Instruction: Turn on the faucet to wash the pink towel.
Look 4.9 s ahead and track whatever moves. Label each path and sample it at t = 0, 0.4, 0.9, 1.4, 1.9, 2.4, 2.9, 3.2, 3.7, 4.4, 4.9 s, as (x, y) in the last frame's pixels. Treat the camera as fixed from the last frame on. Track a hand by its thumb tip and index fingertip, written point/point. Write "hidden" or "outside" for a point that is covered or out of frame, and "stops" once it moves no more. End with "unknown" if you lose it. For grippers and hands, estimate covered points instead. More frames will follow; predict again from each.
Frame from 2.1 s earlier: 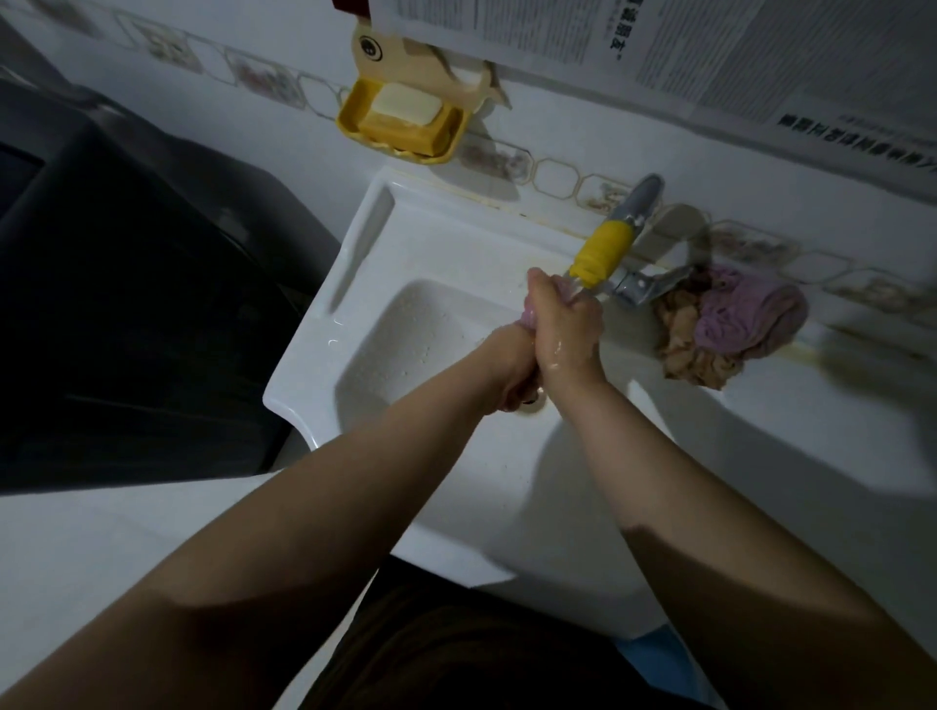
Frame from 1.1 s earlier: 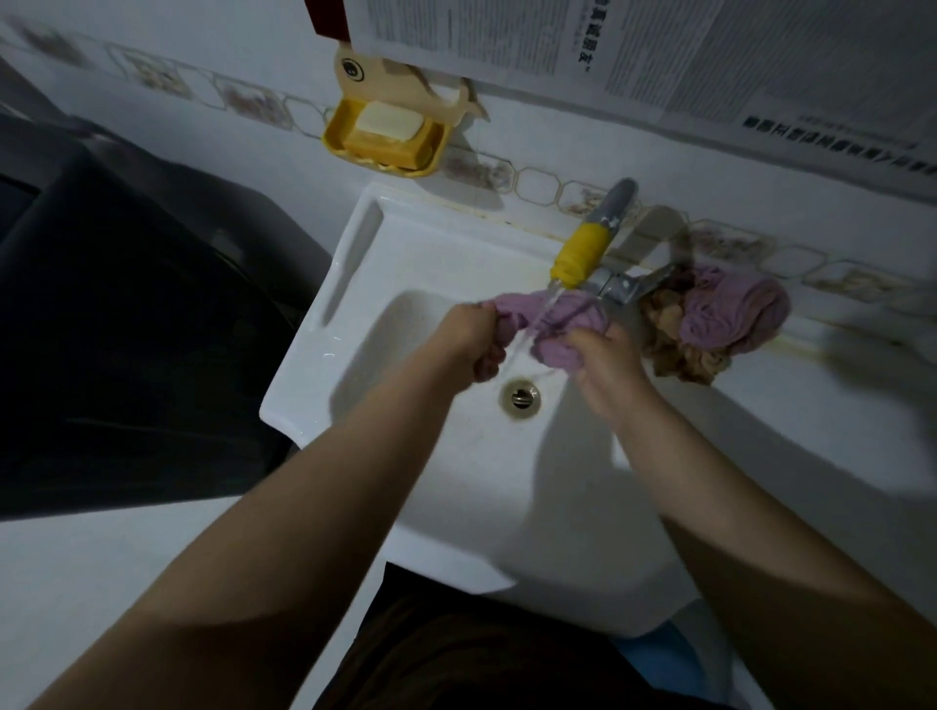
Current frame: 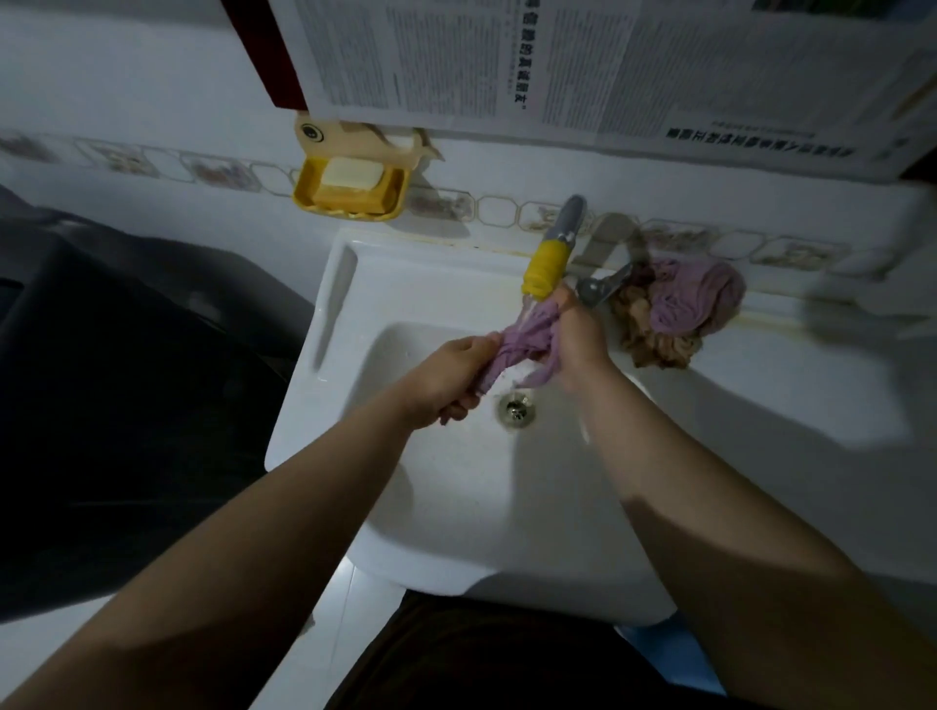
pink towel: (523, 344) (533, 354) (523, 387) (502, 414) (545, 405) (511, 384) (513, 430) (530, 407) (524, 426) (495, 441) (514, 403)
left hand: (494, 331)/(488, 365) (506, 398)/(491, 383) (507, 322)/(558, 364) (525, 455)/(508, 439) (552, 382)/(554, 363) (514, 408)/(499, 415) (536, 471)/(536, 475) (524, 404)/(519, 382) (495, 400)/(530, 383) (536, 467)/(497, 466) (525, 390)/(522, 363)
right hand: (552, 284)/(536, 305) (569, 309)/(592, 277) (512, 347)/(503, 360) (535, 391)/(500, 328) (519, 422)/(556, 425) (539, 429)/(559, 350) (536, 395)/(528, 390) (525, 412)/(536, 423) (489, 432)/(507, 428) (519, 396)/(501, 366) (495, 423)/(508, 428)

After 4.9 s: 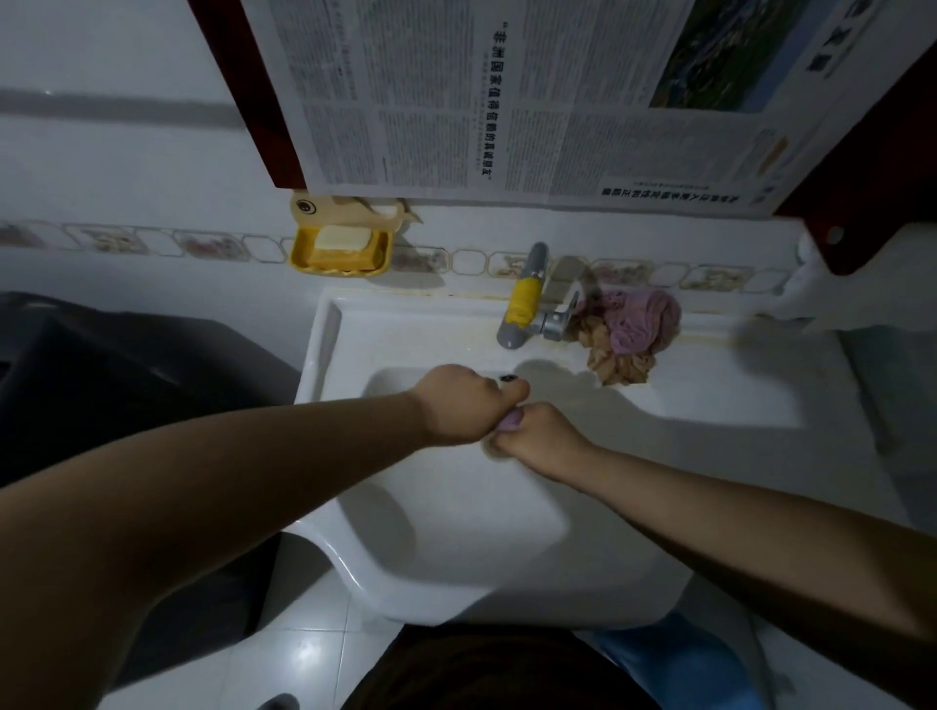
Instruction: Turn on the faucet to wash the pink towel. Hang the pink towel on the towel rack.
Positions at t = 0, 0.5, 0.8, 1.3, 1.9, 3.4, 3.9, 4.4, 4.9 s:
pink towel: (509, 419) (489, 412) (479, 409) (472, 410) (412, 380) outside outside outside outside
left hand: (519, 404)/(511, 384) (492, 396)/(486, 381) (470, 412)/(468, 366) (452, 385)/(444, 411) (365, 315)/(387, 325) outside outside outside outside
right hand: (494, 440)/(507, 442) (462, 428)/(485, 435) (486, 398)/(492, 394) (494, 360)/(492, 371) (438, 207)/(436, 225) outside outside outside outside

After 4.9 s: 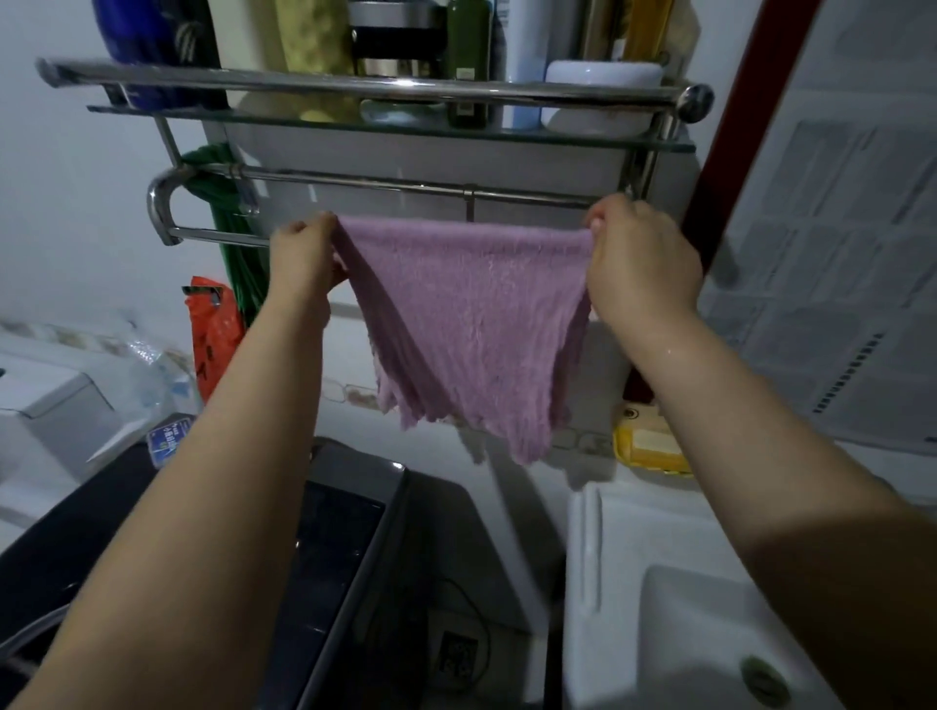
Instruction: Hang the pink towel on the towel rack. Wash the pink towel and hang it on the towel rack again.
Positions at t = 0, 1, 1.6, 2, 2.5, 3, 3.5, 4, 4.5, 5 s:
pink towel: (471, 322) (461, 358) (467, 347) (471, 363) (697, 444) stops
pink towel: outside outside outside outside outside outside outside outside outside (800, 676)
left hand: (334, 219)/(338, 229) (388, 248)/(355, 225) (398, 371)/(394, 388) (365, 381)/(375, 414) (571, 553)/(564, 573) (809, 588)/(793, 603) (819, 601)/(816, 617) (833, 579)/(845, 590) (826, 661)/(809, 677) (776, 614)/(804, 632)
right hand: (615, 224)/(602, 210) (508, 290)/(533, 264) (531, 371)/(544, 359) (546, 439)/(552, 429) (691, 522)/(693, 506) (926, 556)/(910, 547) outside outside (846, 678)/(842, 650) (792, 705)/(773, 666)

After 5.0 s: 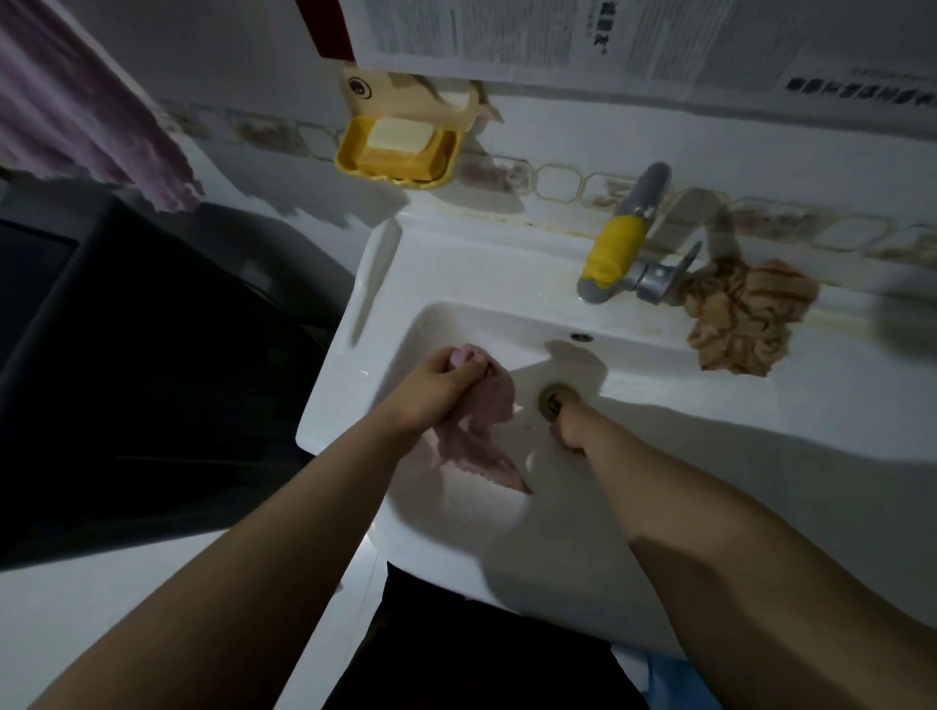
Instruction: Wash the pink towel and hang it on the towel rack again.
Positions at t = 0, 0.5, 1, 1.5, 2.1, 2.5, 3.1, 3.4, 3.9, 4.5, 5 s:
pink towel: (477, 413) (530, 377) (565, 367) (582, 358) (552, 361) (544, 384) (572, 380) (579, 388) (558, 395) (542, 352) (549, 390)
left hand: (484, 354)/(500, 372) (508, 319)/(538, 340) (547, 288)/(573, 310) (568, 275)/(590, 301) (556, 294)/(572, 314) (550, 289)/(564, 316) (566, 299)/(587, 335) (577, 304)/(590, 337) (572, 372)/(560, 397) (514, 288)/(525, 296) (555, 314)/(551, 314)
right hand: (552, 425)/(563, 394) (669, 287)/(697, 298) (701, 232)/(695, 259) (694, 251)/(684, 264) (588, 302)/(566, 346) (554, 290)/(552, 331) (591, 286)/(573, 314) (594, 284)/(580, 310) (569, 293)/(563, 355) (562, 372)/(555, 355) (552, 295)/(540, 330)

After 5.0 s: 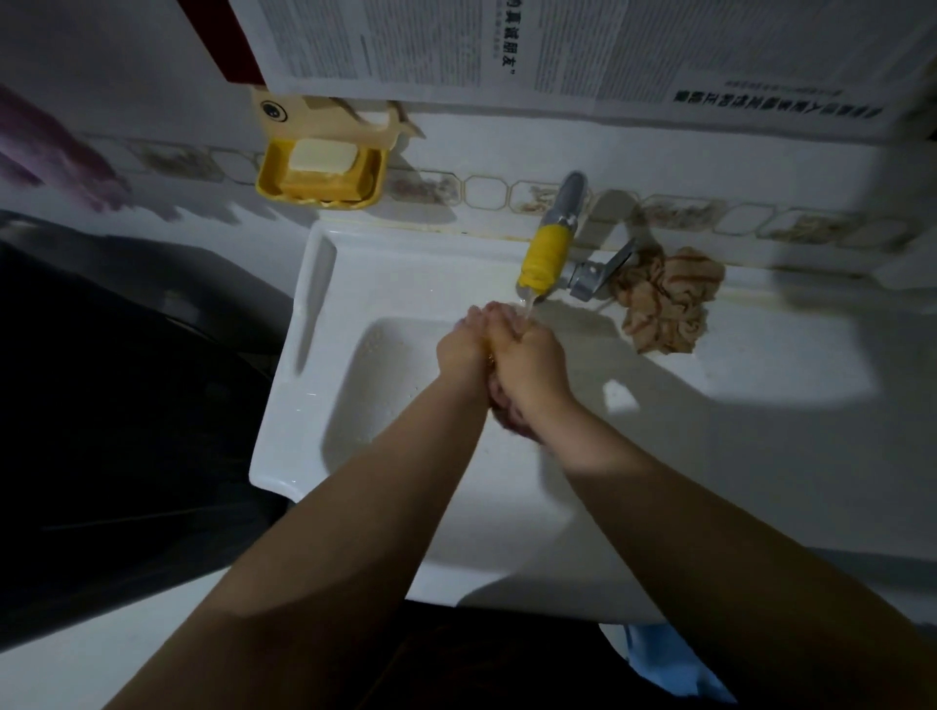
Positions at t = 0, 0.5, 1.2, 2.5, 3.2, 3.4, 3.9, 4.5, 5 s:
pink towel: (502, 392) (513, 375) (507, 353) (494, 349) (529, 363) (508, 383) (518, 362) (494, 368) (517, 377)
left hand: (499, 319)/(495, 319) (491, 324)/(532, 349) (485, 328)/(471, 329) (465, 311)/(492, 332) (521, 335)/(529, 354) (509, 323)/(514, 341) (497, 325)/(506, 330) (488, 322)/(499, 321) (505, 319)/(522, 337)
right hand: (494, 302)/(486, 336) (532, 311)/(524, 328) (525, 328)/(499, 323) (512, 300)/(510, 307) (538, 294)/(533, 335) (513, 321)/(500, 356) (537, 319)/(523, 340) (493, 318)/(499, 350) (515, 283)/(517, 318)

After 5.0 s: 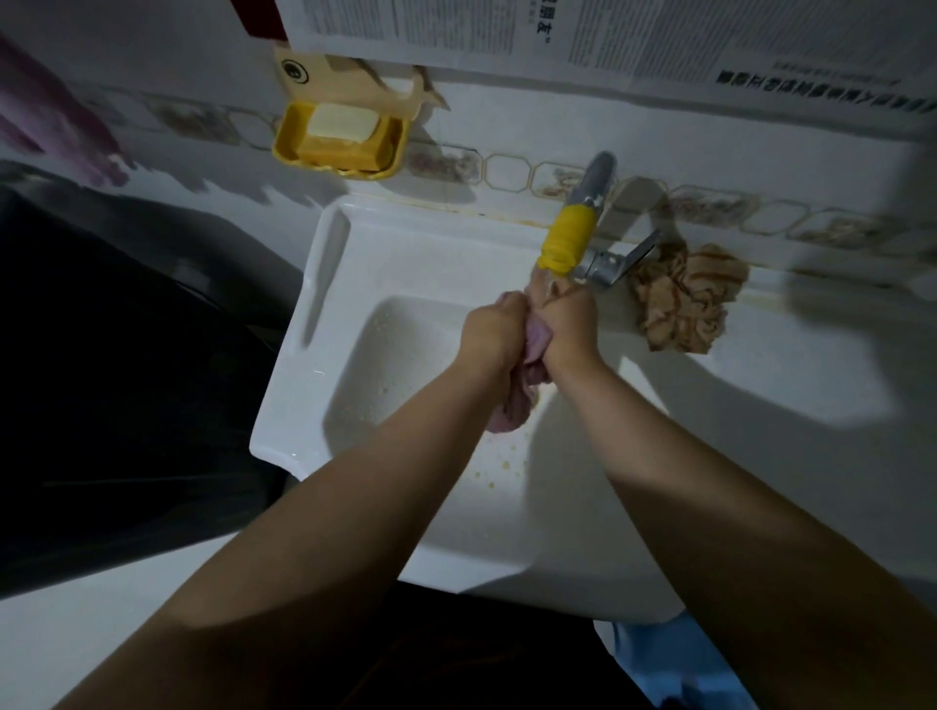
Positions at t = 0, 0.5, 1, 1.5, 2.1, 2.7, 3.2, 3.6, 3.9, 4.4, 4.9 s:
pink towel: (527, 366) (491, 362) (519, 370) (520, 383) (511, 390) (503, 350) (502, 406) (504, 343) (490, 358) (489, 365) (523, 373)
left hand: (519, 306)/(535, 324) (482, 295)/(491, 342) (516, 360)/(494, 362) (517, 300)/(535, 325) (548, 313)/(552, 365) (496, 333)/(495, 332) (495, 291)/(507, 309) (501, 256)/(528, 298) (512, 330)/(502, 296) (478, 301)/(495, 322) (509, 293)/(529, 314)
right hand: (532, 269)/(532, 305) (509, 374)/(515, 367) (521, 299)/(507, 312) (516, 278)/(508, 320) (536, 280)/(534, 309) (562, 272)/(549, 285) (509, 289)/(500, 324) (532, 270)/(494, 290) (537, 315)/(540, 315) (491, 301)/(511, 328) (538, 267)/(528, 297)

